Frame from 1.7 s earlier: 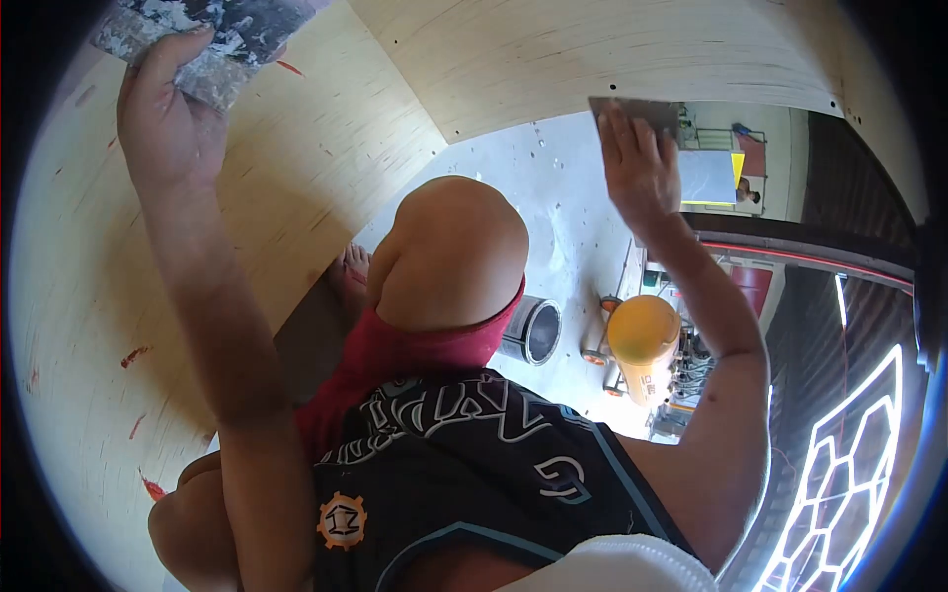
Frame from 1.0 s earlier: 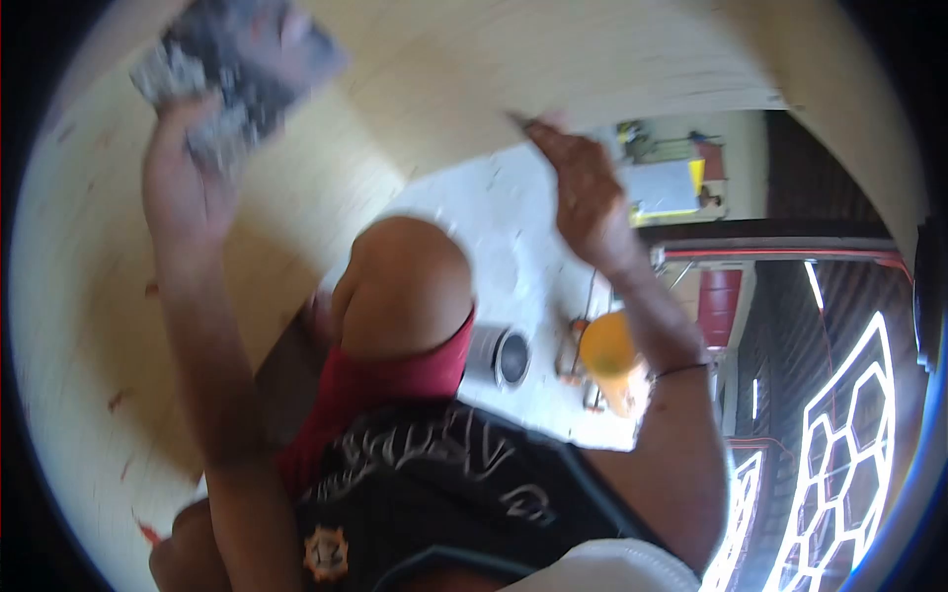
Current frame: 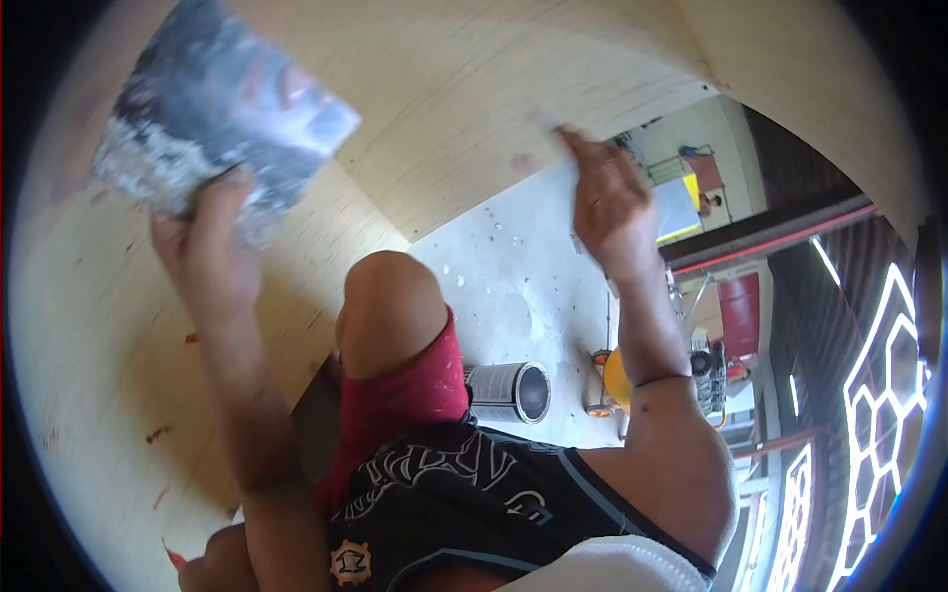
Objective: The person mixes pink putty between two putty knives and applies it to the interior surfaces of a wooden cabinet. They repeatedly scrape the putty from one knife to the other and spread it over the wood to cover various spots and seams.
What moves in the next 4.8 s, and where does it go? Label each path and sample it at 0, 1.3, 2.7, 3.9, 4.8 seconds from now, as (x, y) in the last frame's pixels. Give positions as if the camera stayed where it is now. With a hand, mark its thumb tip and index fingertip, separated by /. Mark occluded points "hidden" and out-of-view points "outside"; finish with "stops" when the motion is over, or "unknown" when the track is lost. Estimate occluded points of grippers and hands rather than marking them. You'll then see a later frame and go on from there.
large putty-crusted putty knife: (222, 126) (204, 129) (177, 319) hidden (185, 351)
small white-handled putty knife: (557, 133) (730, 106) (353, 175) (358, 174) (425, 228)
left hand: (232, 176)/(205, 129) (201, 168)/(193, 128) (158, 294)/(158, 275) (164, 318)/(163, 294) (175, 322)/(178, 295)
right hand: (592, 175)/(567, 145) (712, 120)/(706, 87) (364, 199)/(350, 194) (358, 207)/(365, 206) (427, 251)/(420, 237)

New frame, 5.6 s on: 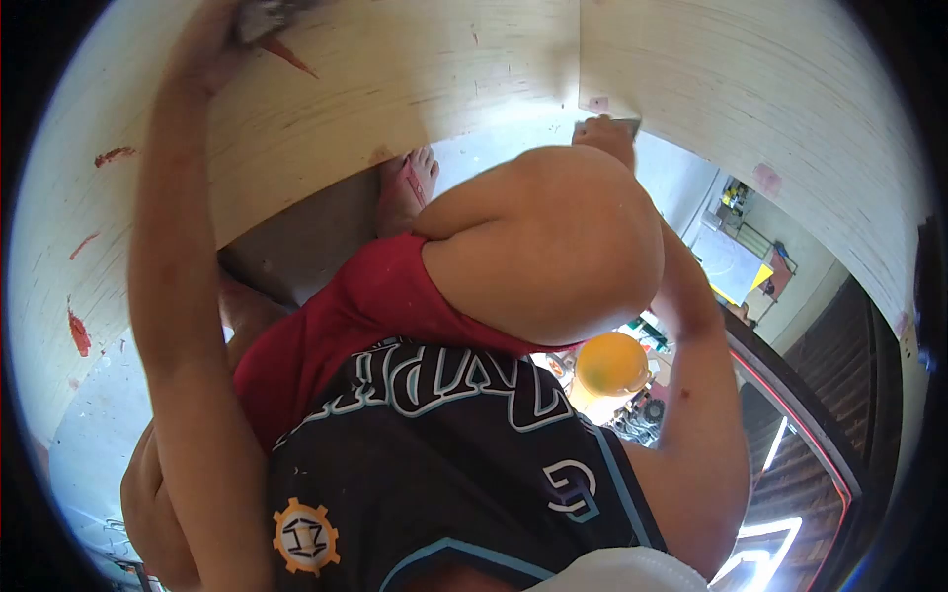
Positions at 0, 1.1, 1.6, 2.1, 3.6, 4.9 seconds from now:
large putty-crusted putty knife: (270, 15) outside hidden hidden (658, 6) (86, 103)
small white-handled putty knife: (609, 129) (651, 101) (633, 133) (620, 156) (754, 109) (601, 149)
right hand: (583, 152)/(583, 141) (659, 131)/(645, 110) unknown

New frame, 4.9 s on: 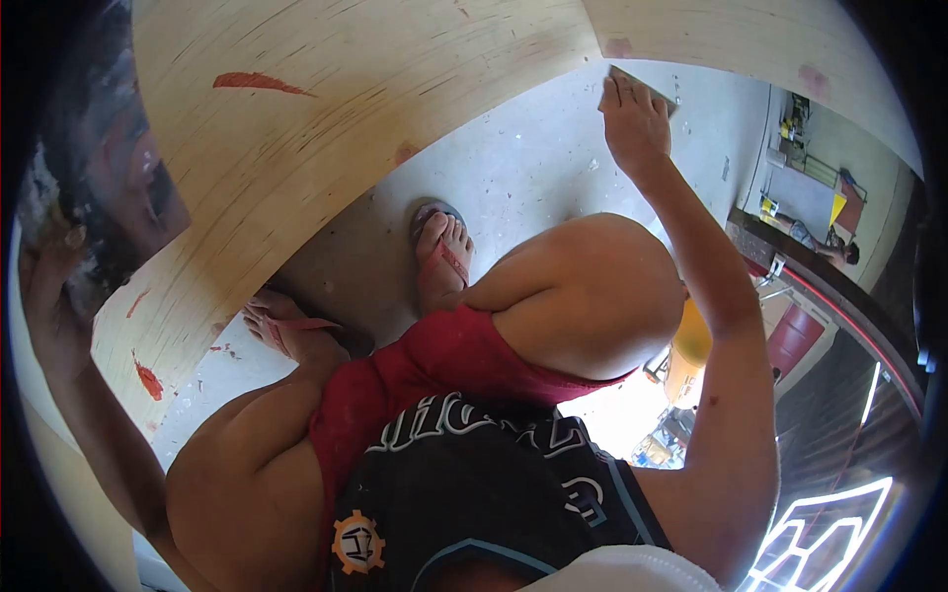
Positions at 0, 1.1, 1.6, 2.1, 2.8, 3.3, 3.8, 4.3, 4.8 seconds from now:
large putty-crusted putty knife: (96, 185) (330, 93) (255, 199) (390, 132) (336, 146) (365, 109) (295, 105) (243, 113) (254, 118)
small white-handled putty knife: (637, 92) (550, 77) (615, 41) (606, 93) (484, 167) (536, 121) (580, 106) (594, 72) (600, 61)
left hand: (69, 242)/(69, 205) (242, 151)/(243, 112) (191, 226)/(202, 198) (389, 145)/(396, 106) (349, 168)/(345, 133) (364, 137)/(362, 84) (294, 127)/(265, 70) (223, 154)/(216, 118) (241, 157)/(232, 119)
right hand: (622, 111)/(614, 84) (581, 106)/(552, 96) (627, 67)/(628, 71) (616, 129)/(638, 79) (526, 178)/(492, 183) (563, 147)/(543, 127) (616, 129)/(600, 105) (608, 92)/(595, 72) (620, 83)/(598, 59)

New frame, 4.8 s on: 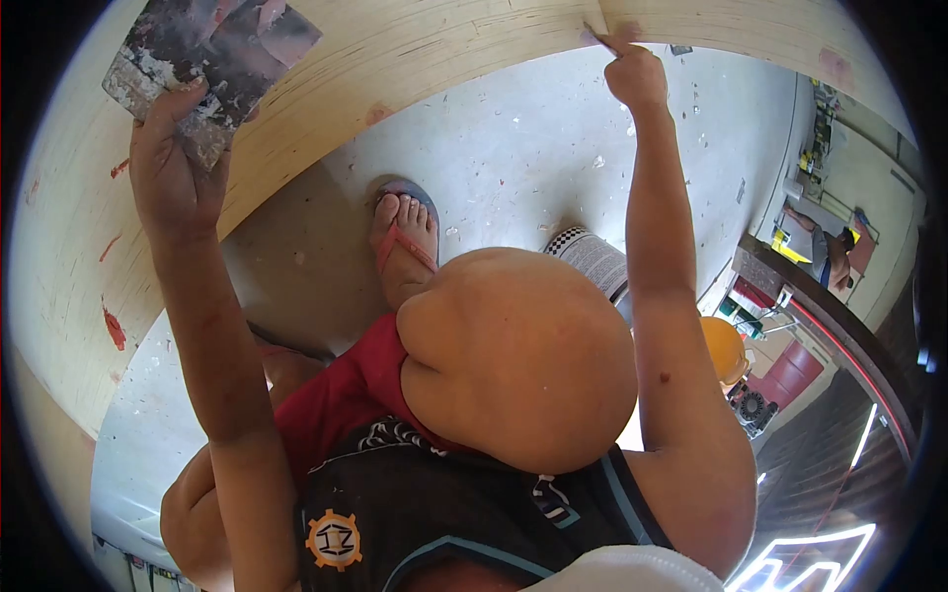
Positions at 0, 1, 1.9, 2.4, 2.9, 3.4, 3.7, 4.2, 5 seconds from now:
large putty-crusted putty knife: (207, 59) (123, 188) (212, 70) hidden (146, 534) (175, 503) (151, 485) (152, 447) (147, 451)
small white-handled putty knife: (604, 40) (405, 118) (388, 71) (316, 106) (94, 206) (45, 350) (51, 429) (88, 369) (175, 309)
left hand: (187, 94)/(191, 62) (86, 134)/(92, 92) (193, 113)/(217, 67) unknown
right hand: (625, 64)/(602, 38) (425, 137)/(397, 125) (443, 92)/(377, 78) (378, 115)/(317, 120) (95, 200)/(67, 175) unknown

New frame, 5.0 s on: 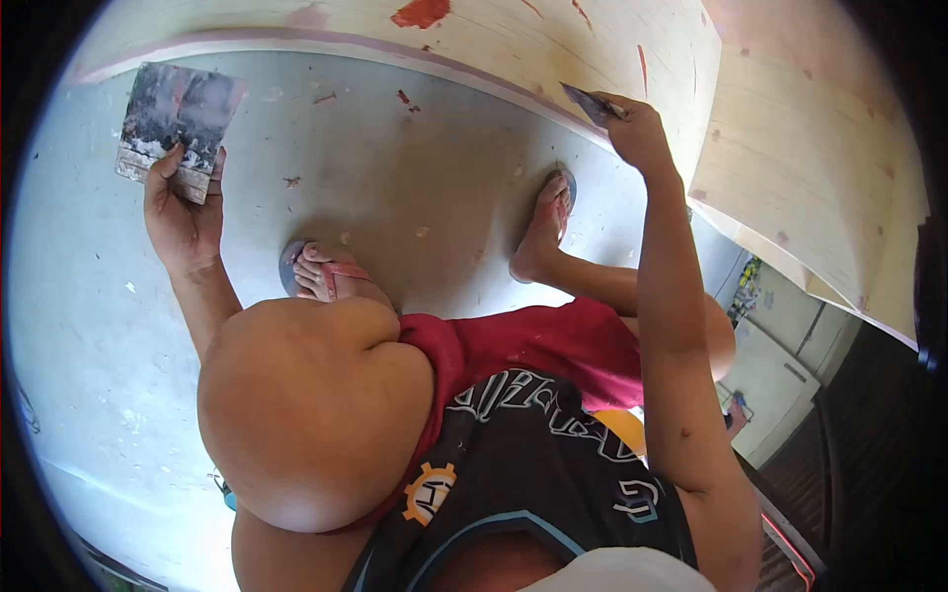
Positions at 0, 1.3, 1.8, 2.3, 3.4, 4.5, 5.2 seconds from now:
large putty-crusted putty knife: (178, 126) hidden hidden (108, 502) hidden hidden hidden

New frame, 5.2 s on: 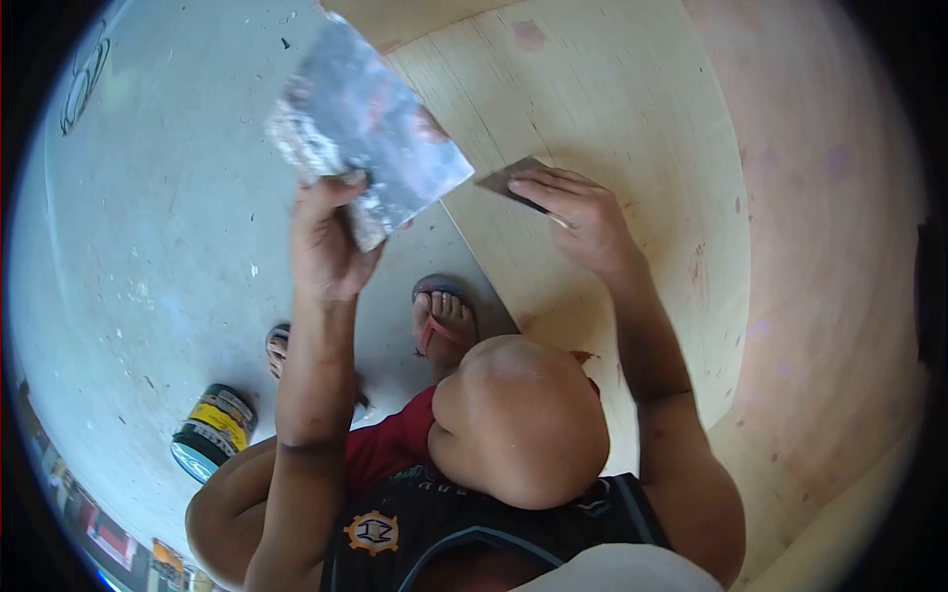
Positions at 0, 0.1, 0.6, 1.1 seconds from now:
large putty-crusted putty knife: (367, 130) (337, 117) (66, 326) hidden
small white-handled putty knife: (521, 186) (593, 177) (572, 178) hidden
left hand: (355, 183)/(357, 134) (321, 167)/(322, 115) (60, 348)/(65, 308) unknown
right hand: (554, 198)/(531, 175) (590, 196)/(583, 168) (583, 174)/(581, 155) unknown

